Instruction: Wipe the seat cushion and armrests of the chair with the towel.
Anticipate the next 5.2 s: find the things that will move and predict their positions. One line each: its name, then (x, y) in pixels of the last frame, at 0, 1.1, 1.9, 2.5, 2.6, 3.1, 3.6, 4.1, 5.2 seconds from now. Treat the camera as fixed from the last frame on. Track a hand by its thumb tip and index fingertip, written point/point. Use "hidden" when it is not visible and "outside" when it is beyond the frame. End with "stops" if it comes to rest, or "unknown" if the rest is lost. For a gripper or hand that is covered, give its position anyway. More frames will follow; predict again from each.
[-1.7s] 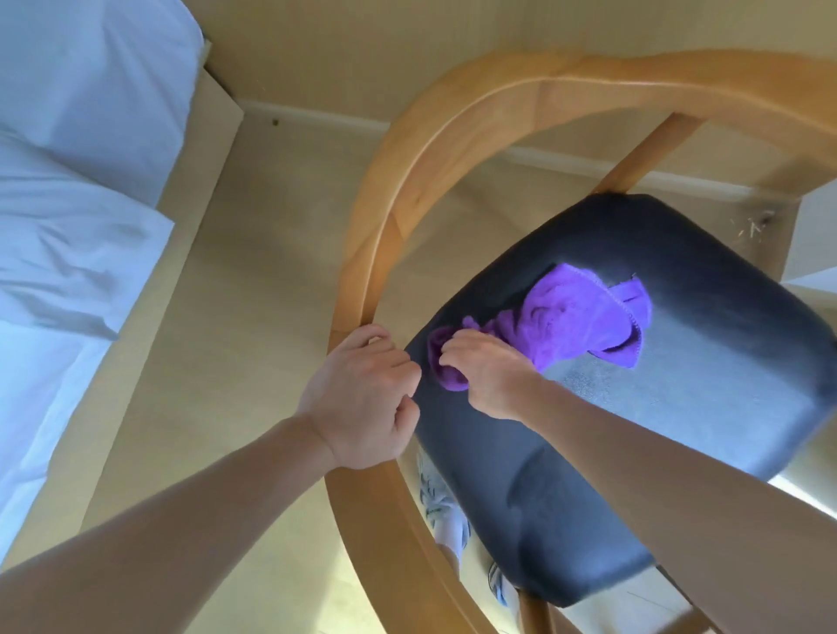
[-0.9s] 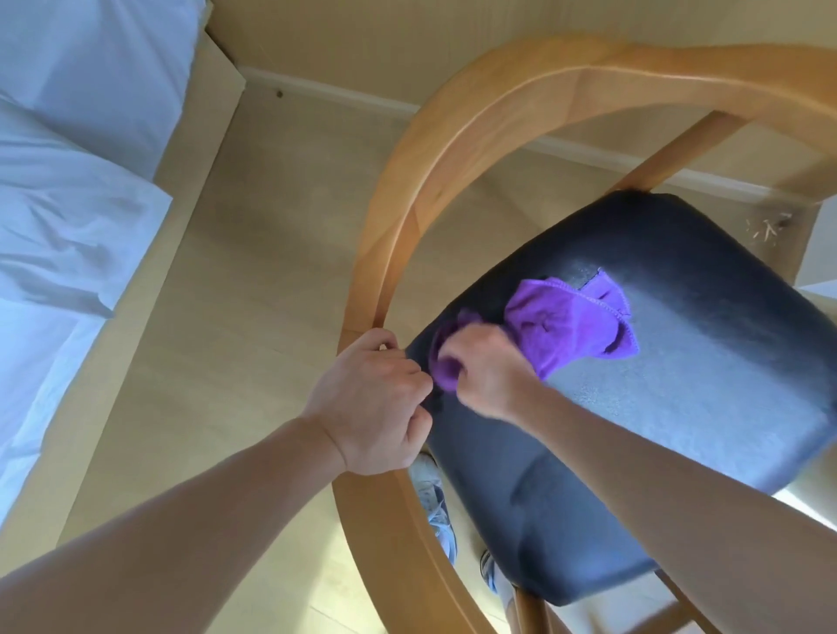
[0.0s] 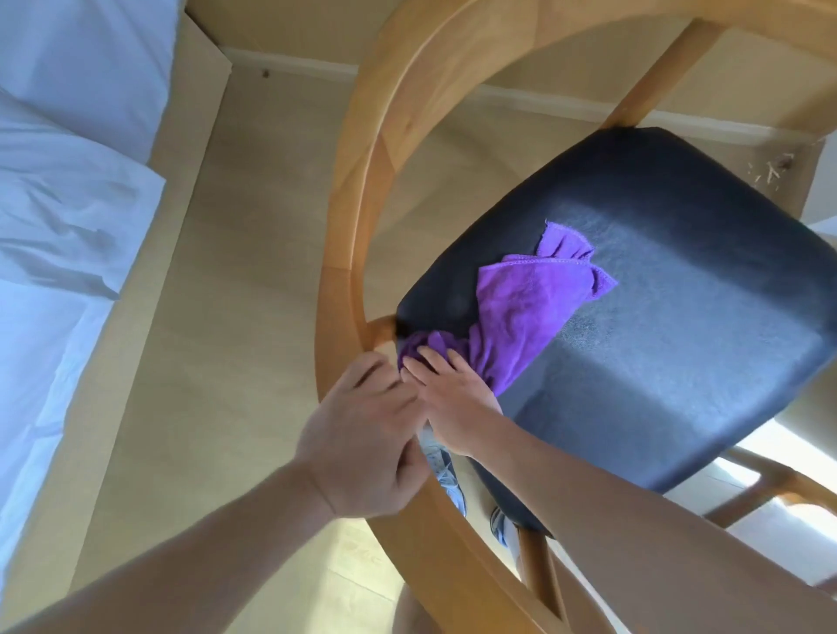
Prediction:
purple towel: (517, 307) (536, 275) (525, 350) (526, 377) (534, 397) (531, 378) (547, 414) (590, 435) (625, 324)
left hand: (411, 427)/(403, 428) (426, 466)/(412, 446) (430, 460)/(413, 445) (431, 460)/(409, 447) (429, 459)/(409, 448) (431, 457)/(408, 449) (424, 454)/(401, 454) (475, 523)/(451, 548) (495, 535)/(477, 527)
right hand: (430, 404)/(407, 365) (482, 295)/(481, 261) (471, 437)/(450, 415) (484, 471)/(462, 442) (528, 521)/(509, 505) (492, 461)/(468, 424) (521, 501)/(487, 474) (587, 518)/(555, 498) (619, 306)/(627, 286)

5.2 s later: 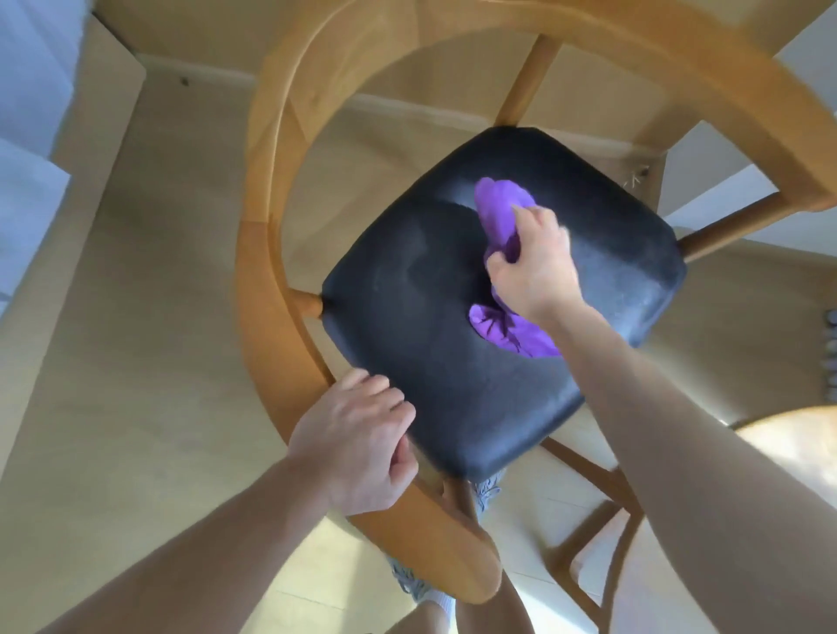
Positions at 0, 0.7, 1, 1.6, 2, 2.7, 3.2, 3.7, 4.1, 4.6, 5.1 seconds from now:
purple towel: (507, 268) (506, 289) (483, 329) (441, 314) (460, 284) (423, 340) (417, 353) (383, 324) (393, 334) (530, 401) (479, 349)
left hand: (408, 443)/(393, 442) (402, 425)/(394, 401) (402, 426)/(392, 407) (395, 418)/(384, 416) (400, 418)/(390, 419) (391, 411)/(377, 420) (392, 412)/(379, 422) (391, 411)/(377, 422) (387, 416)/(375, 425) (391, 423)/(379, 430) (394, 424)/(378, 432)
right hand: (501, 252)/(506, 237) (486, 268)/(495, 254) (434, 365)/(422, 335) (379, 337)/(360, 319) (431, 277)/(431, 245) (357, 368)/(336, 342) (339, 345)/(331, 323) (359, 271)/(363, 259) (366, 323)/(351, 283) (511, 381)/(480, 355) (433, 374)/(401, 355)

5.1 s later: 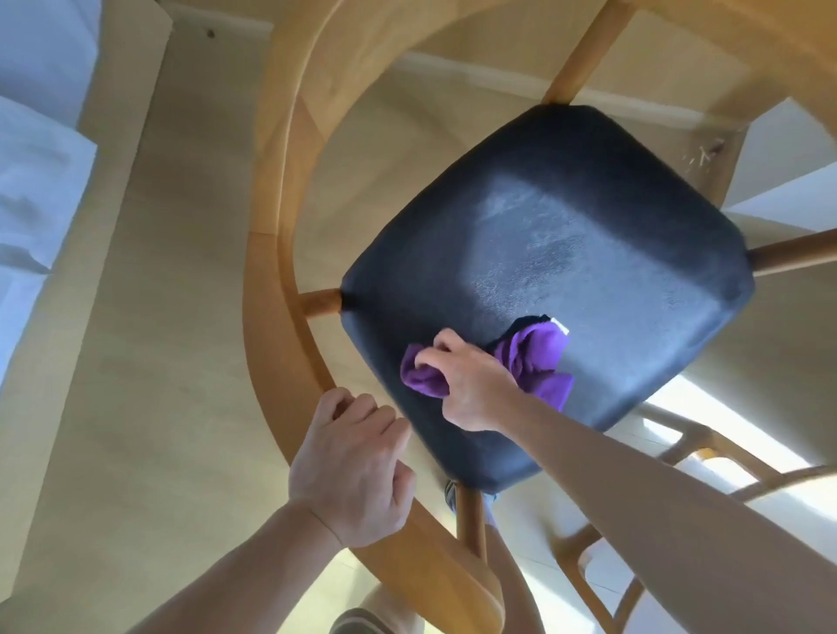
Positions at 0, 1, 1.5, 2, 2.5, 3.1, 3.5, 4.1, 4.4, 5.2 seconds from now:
purple towel: (504, 366) (563, 278) (539, 311) (540, 279) (587, 265) (647, 315) (683, 373) (697, 395) (701, 311) (687, 345)
left hand: (404, 458)/(388, 462) (413, 492)/(402, 481) (438, 298)/(442, 267) (430, 207)/(452, 137) (500, 257)/(563, 158) (515, 276)/(594, 196) (568, 319)/(657, 253) (580, 331)/(655, 270) (620, 293)/(693, 223) (609, 289)/(689, 224)
right hand: (451, 389)/(420, 366) (570, 228)/(601, 187) (525, 271)/(516, 265) (477, 278)/(465, 224) (562, 259)/(593, 201) (628, 292)/(642, 271) (723, 327)/(718, 330) (733, 335)/(731, 328) (721, 289)/(740, 253) (641, 362)/(647, 316)

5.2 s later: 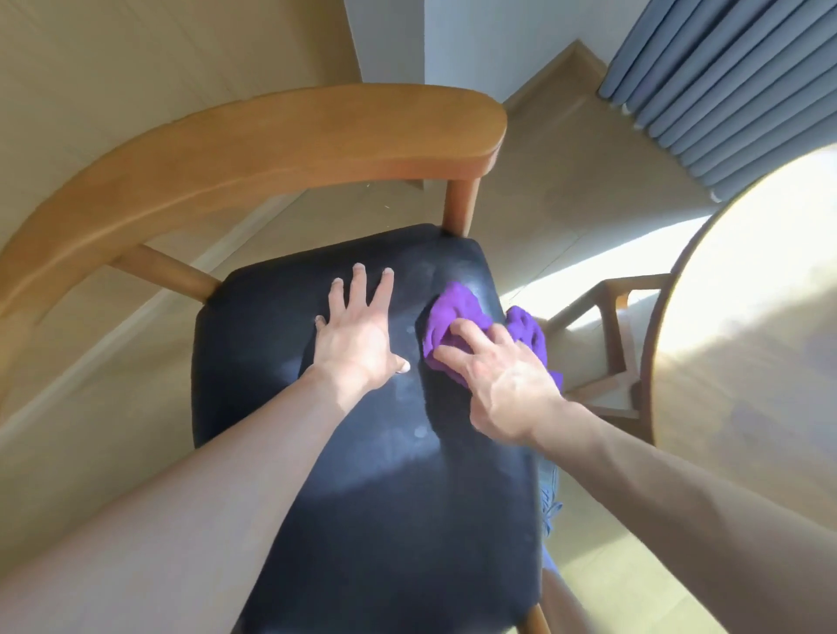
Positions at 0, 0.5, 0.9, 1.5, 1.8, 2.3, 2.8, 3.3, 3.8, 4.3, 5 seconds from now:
purple towel: (487, 340) (501, 353) (569, 586) outside (555, 631) outside outside outside outside outside outside
left hand: (401, 362)/(382, 268) (437, 494)/(422, 385) (429, 505)/(422, 399) (420, 607)/(422, 526) outside/(398, 613) outside outside outside outside outside outside
right hand: (480, 389)/(441, 354) (500, 373)/(481, 337) (561, 556)/(534, 544) outside/(547, 627) outside/(516, 629) outside outside outside outside outside outside

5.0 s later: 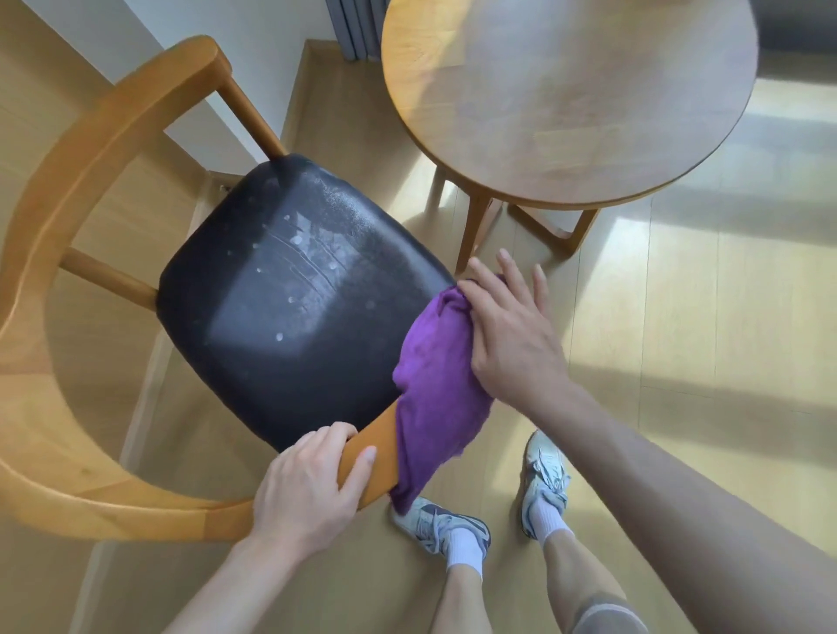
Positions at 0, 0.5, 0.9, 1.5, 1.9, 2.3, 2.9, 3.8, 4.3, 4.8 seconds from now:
purple towel: (441, 386) (442, 390) (456, 377) (455, 396) (457, 379) (472, 357) (467, 380) (431, 409) (435, 404) (411, 430)
left hand: (375, 446)/(363, 444) (342, 438)/(349, 456) (342, 440)/(345, 459) (343, 441)/(344, 466) (343, 443)/(345, 467) (341, 444)/(347, 468) (341, 442)/(348, 464) (340, 444)/(338, 471) (342, 444)/(349, 448) (319, 449)/(322, 469)
right hand: (476, 318)/(465, 284) (443, 346)/(444, 330) (438, 355)/(445, 304) (413, 384)/(411, 341) (404, 362)/(414, 336) (437, 320)/(445, 312) (437, 324)/(439, 331) (396, 404)/(407, 394) (402, 397)/(404, 378) (387, 405)/(397, 392)

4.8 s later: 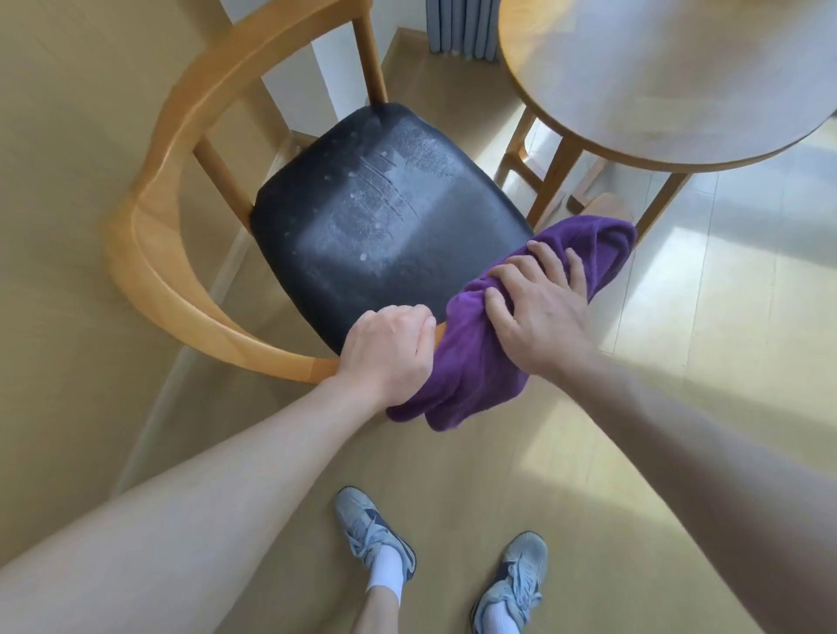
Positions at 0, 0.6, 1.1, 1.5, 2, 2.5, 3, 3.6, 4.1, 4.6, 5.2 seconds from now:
purple towel: (507, 320) (470, 331) (418, 351) (429, 353) (439, 348) (443, 345) (419, 345) (221, 319) (217, 311) (169, 281) (167, 247)
left hand: (426, 315)/(418, 343) (313, 334)/(290, 361) (311, 336)/(294, 359) (315, 337)/(289, 361) (317, 335)/(292, 360) (310, 328)/(295, 361) (337, 311)/(349, 324) (13, 238)/outside (197, 289)/(148, 293) (154, 242)/(134, 236) (161, 215)/(163, 204)
right hand: (494, 287)/(494, 289) (432, 318)/(466, 327) (375, 341)/(388, 358) (407, 341)/(412, 343) (417, 333)/(423, 342) (420, 343)/(453, 328) (410, 326)/(423, 338) (241, 346)/(262, 348) (243, 345)/(207, 330) (205, 350)/(202, 285) (143, 313)/(171, 254)

